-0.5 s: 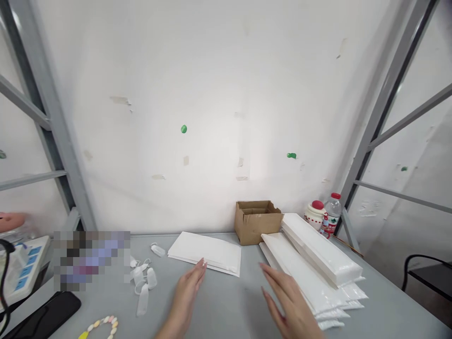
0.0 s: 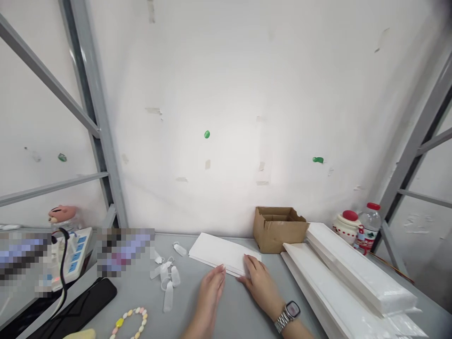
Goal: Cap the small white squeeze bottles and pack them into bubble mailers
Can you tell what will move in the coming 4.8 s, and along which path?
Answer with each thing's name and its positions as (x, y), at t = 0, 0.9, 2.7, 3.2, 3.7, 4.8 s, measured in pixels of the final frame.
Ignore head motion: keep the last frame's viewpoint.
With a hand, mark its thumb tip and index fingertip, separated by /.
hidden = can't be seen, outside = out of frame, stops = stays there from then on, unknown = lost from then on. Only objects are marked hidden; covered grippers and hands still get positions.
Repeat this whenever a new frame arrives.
white bubble mailer: (225, 252) (226, 250) hidden hidden (235, 313) (243, 312)
small white squeeze bottle: (175, 276) (175, 276) (177, 272) (201, 266) (214, 256) hidden
left hand: (222, 273)/(223, 267) (222, 274)/(224, 257) unknown
right hand: (242, 274)/(242, 256) (255, 259)/(250, 260) (183, 276)/(183, 270) (208, 269)/(206, 263) (210, 257)/(207, 244) (253, 272)/(260, 293)

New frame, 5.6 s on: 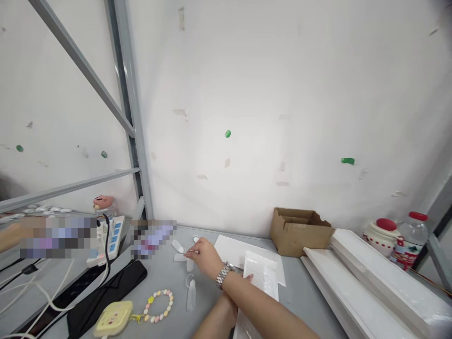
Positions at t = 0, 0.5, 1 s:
small white squeeze bottle: (190, 264) (282, 268) (271, 263)
left hand: (248, 269)/(250, 266) (260, 280)/(261, 277) (258, 275)/(260, 276)
right hand: (185, 252)/(184, 256) (282, 251)/(277, 249) (268, 257)/(267, 261)

